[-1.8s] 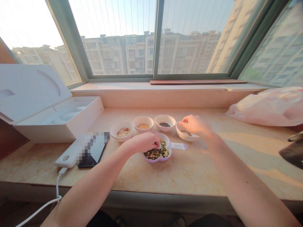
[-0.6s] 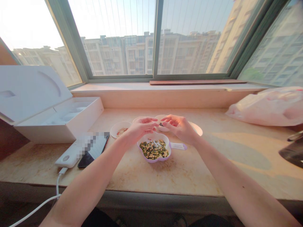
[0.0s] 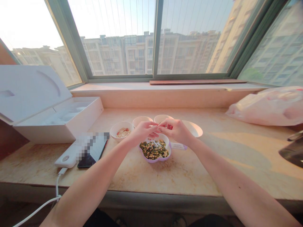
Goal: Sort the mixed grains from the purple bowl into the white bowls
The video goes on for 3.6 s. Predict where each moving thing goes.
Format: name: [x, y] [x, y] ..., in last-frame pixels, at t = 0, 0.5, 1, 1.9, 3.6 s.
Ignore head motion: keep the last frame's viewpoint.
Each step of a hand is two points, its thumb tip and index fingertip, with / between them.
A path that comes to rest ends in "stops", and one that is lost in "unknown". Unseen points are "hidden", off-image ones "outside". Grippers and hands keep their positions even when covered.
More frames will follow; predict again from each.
yellow soybean: hidden hidden [158, 147] [162, 127] [147, 125]
left hand: [161, 129]/[162, 129] [160, 158]/[164, 149] [156, 149]/[158, 153] [161, 130]/[164, 130] [144, 126]/[147, 128]

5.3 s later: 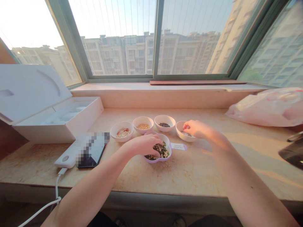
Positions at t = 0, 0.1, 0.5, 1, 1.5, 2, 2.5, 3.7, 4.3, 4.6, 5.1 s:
yellow soybean: hidden hidden [158, 149] [159, 141] [154, 125] [143, 123] hidden hidden hidden hidden hidden
black bean: hidden hidden hidden hidden hidden hidden [148, 149] [151, 137] [168, 122] hidden hidden
left hand: [159, 157]/[160, 150] [158, 154]/[160, 151] [157, 150]/[157, 154] [161, 143]/[156, 144] [155, 127]/[153, 128] [142, 124]/[144, 127] [142, 124]/[143, 128] [144, 126]/[146, 129] [161, 151]/[160, 147] [160, 154]/[158, 151] [156, 146]/[157, 148]

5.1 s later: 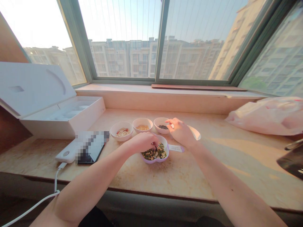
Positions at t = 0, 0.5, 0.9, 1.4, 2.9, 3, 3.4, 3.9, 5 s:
yellow soybean: [157, 146] [158, 142] [149, 124] hidden hidden hidden hidden hidden hidden
small pale grain: hidden hidden hidden hidden hidden [159, 149] [151, 129] [126, 130] hidden
left hand: [154, 147]/[155, 150] [154, 145]/[156, 148] [149, 125]/[149, 127] [157, 131]/[157, 128] unknown
right hand: [169, 125]/[165, 124] [167, 126]/[163, 126] [156, 134]/[154, 137] [154, 128]/[156, 135] [166, 126]/[164, 127] [166, 126]/[164, 127] [158, 131]/[156, 131] [147, 160]/[140, 147] [147, 149]/[146, 151]

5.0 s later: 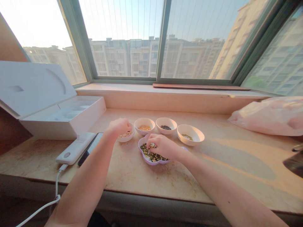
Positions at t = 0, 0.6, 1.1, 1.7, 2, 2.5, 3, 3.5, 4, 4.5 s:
black bean: [149, 149] [159, 129] [172, 121] hidden hidden hidden hidden hidden hidden hidden
yellow soybean: hidden hidden hidden [159, 149] [160, 148] [152, 128] [144, 126] hidden hidden hidden
left hand: [129, 130]/[127, 130] [147, 127]/[148, 132] [161, 161]/[159, 151] [157, 150]/[158, 153] [158, 149]/[160, 151] [151, 129]/[152, 133] [143, 128]/[142, 133] [144, 127]/[144, 132] stops
right hand: [150, 150]/[148, 152] [163, 126]/[162, 128] [174, 123]/[168, 120] [170, 125]/[167, 124] [169, 125]/[166, 125] [162, 129]/[160, 128] [150, 161]/[147, 153] [149, 155]/[150, 153] [148, 151]/[148, 153] [150, 146]/[148, 150]

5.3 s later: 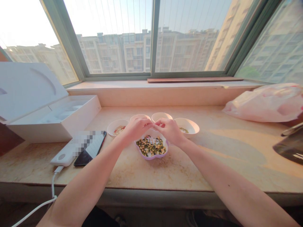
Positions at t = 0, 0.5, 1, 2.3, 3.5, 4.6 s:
green mung bean: hidden hidden [143, 150] [179, 122] hidden hidden
left hand: [153, 124]/[151, 131] [140, 123]/[140, 127] [140, 122]/[140, 128] [156, 153]/[154, 146] [156, 145]/[159, 150] [140, 122]/[146, 123]
right hand: [151, 126]/[153, 129] [146, 151]/[140, 148] [141, 151]/[140, 151] [179, 123]/[183, 127] [183, 130]/[183, 130] [146, 157]/[142, 143]

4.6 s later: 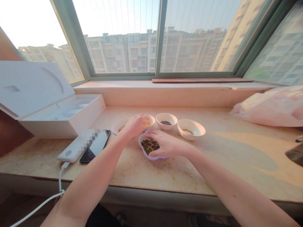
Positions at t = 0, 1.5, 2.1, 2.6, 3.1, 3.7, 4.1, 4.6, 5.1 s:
green mung bean: hidden [158, 132] [187, 123] hidden hidden hidden hidden hidden hidden
yellow soybean: hidden hidden hidden hidden [159, 144] [159, 133] [144, 119] hidden hidden
left hand: [144, 122]/[150, 123] [149, 125]/[155, 127] [152, 141]/[157, 144] [152, 142]/[154, 148] [153, 142]/[157, 149] [156, 134]/[158, 138] [143, 122]/[143, 127] [143, 122]/[146, 125] [145, 124]/[146, 128]
right hand: [149, 157]/[146, 143] [157, 133]/[159, 136] [188, 126]/[186, 127] [192, 131]/[188, 132] [185, 128]/[186, 128] [182, 123]/[184, 125] [156, 138]/[154, 135] [151, 157]/[146, 145] [146, 150]/[148, 149]

